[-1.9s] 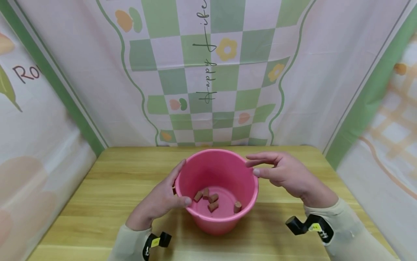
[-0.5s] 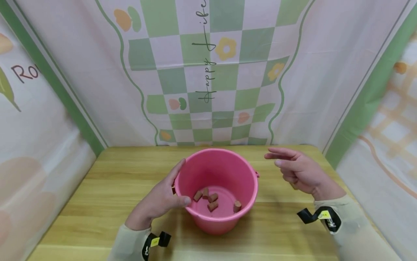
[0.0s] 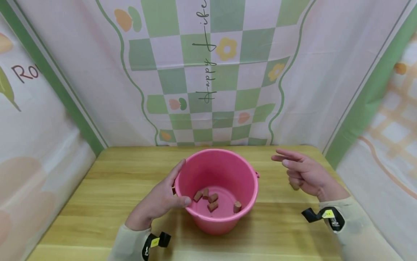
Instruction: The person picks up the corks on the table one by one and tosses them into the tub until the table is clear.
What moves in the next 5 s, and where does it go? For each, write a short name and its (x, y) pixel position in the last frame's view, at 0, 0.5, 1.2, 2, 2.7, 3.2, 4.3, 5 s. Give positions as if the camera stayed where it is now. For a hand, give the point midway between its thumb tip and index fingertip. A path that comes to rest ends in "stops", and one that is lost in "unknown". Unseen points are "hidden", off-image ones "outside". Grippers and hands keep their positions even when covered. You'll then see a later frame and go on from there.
right hand: (288, 156) (295, 159) (305, 165) (303, 176) (301, 180) (298, 185) (300, 183) (301, 179)

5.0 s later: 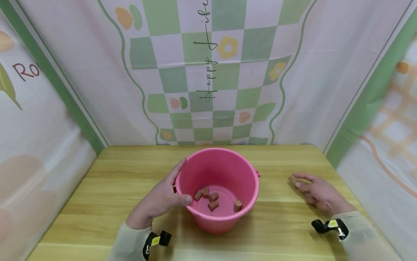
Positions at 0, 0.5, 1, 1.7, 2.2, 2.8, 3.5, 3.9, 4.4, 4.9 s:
small brown cork: (293, 181) (291, 169) (285, 162) (276, 158) (268, 161) (252, 170) (248, 173) (248, 173) (247, 175) (206, 207)
right hand: (302, 178) (301, 168) (296, 161) (285, 157) (276, 159) (261, 169) (256, 173) (256, 172) (254, 175) (254, 176)

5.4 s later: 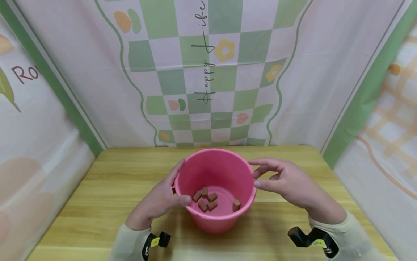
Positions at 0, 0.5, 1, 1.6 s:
right hand: (259, 173) (275, 172) (280, 174) (282, 170)

